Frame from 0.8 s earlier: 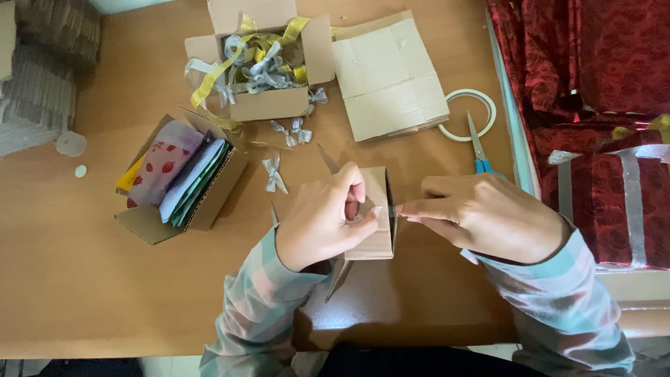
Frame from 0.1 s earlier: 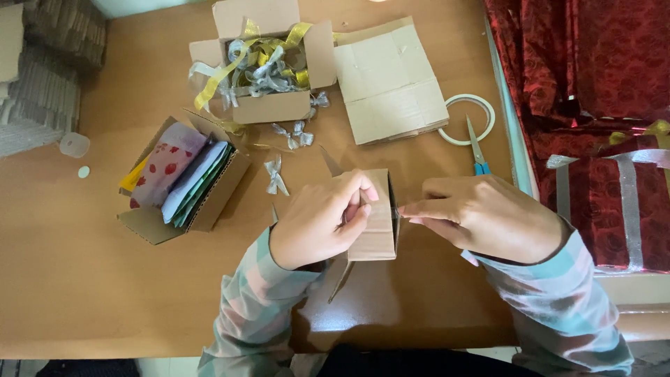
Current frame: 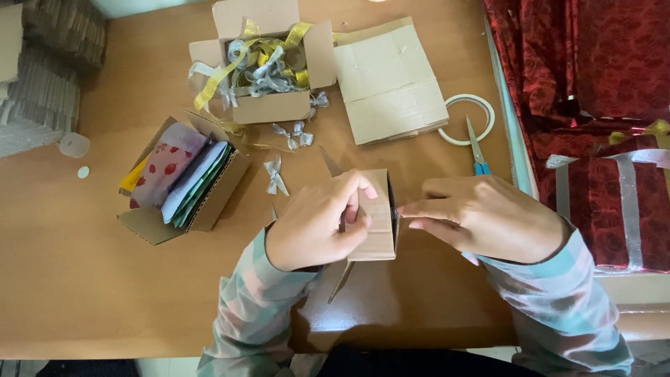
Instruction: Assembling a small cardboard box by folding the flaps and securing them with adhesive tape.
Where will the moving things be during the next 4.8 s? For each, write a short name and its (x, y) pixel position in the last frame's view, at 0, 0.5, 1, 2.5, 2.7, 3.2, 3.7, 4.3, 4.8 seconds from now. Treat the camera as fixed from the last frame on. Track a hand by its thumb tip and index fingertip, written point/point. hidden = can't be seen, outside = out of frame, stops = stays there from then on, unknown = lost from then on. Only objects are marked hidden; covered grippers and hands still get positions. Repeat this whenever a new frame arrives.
small brown cardboard box: (366, 216) (367, 216) (364, 216) (366, 216) (367, 216) (369, 221) (391, 240) (309, 249) (314, 240)
roll of clear adhesive tape: hidden hidden hidden (409, 205) (409, 205) (413, 209) (419, 216) (284, 230) (300, 221)
left hand: (364, 218)/(366, 198) (391, 249)/(388, 182) (388, 247)/(386, 182) (390, 246)/(388, 181) (392, 248)/(387, 181) (391, 267)/(395, 152) (375, 281)/(338, 156) (284, 290)/(245, 188) (296, 275)/(257, 193)
right hand: (416, 221)/(402, 213) (423, 215)/(386, 212) (426, 213)/(379, 209) (431, 211)/(385, 217) (447, 215)/(385, 223) (424, 214)/(376, 217) (415, 224)/(407, 192) (297, 221)/(269, 222) (307, 216)/(290, 204)

